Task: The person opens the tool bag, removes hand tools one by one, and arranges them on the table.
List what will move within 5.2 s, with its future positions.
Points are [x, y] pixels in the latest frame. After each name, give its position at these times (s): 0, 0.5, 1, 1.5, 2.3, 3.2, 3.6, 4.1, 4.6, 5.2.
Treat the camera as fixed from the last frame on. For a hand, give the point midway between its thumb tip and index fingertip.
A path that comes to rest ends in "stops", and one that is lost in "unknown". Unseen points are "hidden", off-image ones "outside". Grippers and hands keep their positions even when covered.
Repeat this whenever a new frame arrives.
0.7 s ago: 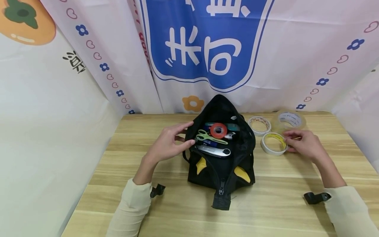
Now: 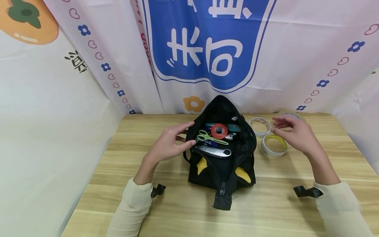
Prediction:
red tape roll: [219, 130] [219, 130] [219, 130] [219, 130] [218, 130] [216, 134] [215, 138] [215, 137] [223, 131] [257, 125]
right hand: [266, 125] [249, 119] [229, 121] [213, 126] [207, 130] [209, 136] [207, 140] [206, 138] [215, 133] [247, 126]

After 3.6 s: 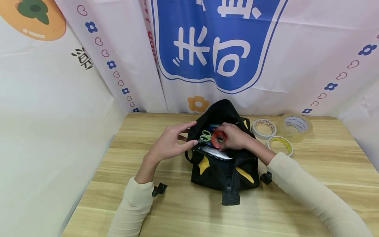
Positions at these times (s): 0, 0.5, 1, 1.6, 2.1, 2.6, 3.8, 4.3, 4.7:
red tape roll: [219, 139] [220, 137] [228, 133] [264, 127] [292, 128] [312, 131] [324, 138] stops
right hand: [212, 140] [211, 138] [220, 134] [253, 127] [282, 128] [301, 130] [315, 136] [313, 138] [317, 128]

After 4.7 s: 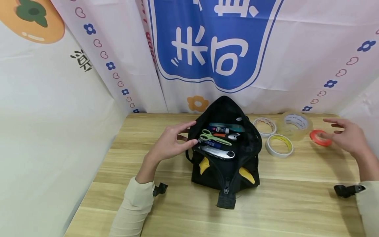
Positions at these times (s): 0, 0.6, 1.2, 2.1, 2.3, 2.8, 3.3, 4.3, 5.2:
silver utility knife: [218, 152] [218, 152] [218, 152] [218, 152] [218, 152] [218, 152] [216, 153] [217, 155] [217, 140]
right hand: [317, 126] [302, 108] [260, 107] [215, 128] [211, 135] [209, 148] [208, 153] [210, 155] [210, 141]

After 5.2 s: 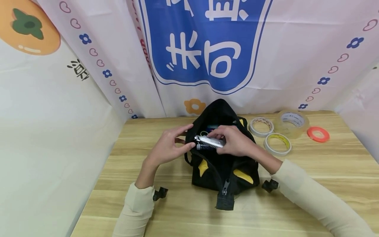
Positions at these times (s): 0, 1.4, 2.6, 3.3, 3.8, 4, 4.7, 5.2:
silver utility knife: [214, 142] [265, 134] [276, 167] [277, 170] [279, 173] stops
right hand: [207, 143] [259, 136] [267, 167] [266, 169] [265, 160] [263, 154] [246, 139] [227, 138]

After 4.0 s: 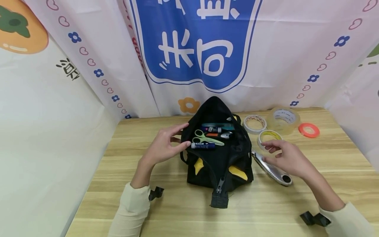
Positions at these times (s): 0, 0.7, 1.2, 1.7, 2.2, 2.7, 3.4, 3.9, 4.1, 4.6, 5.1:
blue glue stick with white end: [204, 145] [204, 145] [204, 145] [204, 145] [204, 145] [204, 145] [202, 146] [206, 136] [213, 133] [239, 130] [262, 138]
right hand: [256, 151] [239, 136] [220, 136] [210, 133] [201, 130] [196, 141] [196, 145] [203, 138] [209, 134] [235, 132] [256, 139]

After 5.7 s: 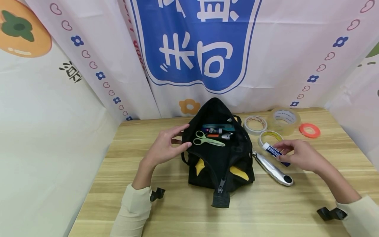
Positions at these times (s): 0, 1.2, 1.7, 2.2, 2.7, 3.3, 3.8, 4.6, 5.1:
right hand: [268, 153] [267, 152] [250, 130] [230, 122] [213, 123] [201, 127] [203, 128] stops

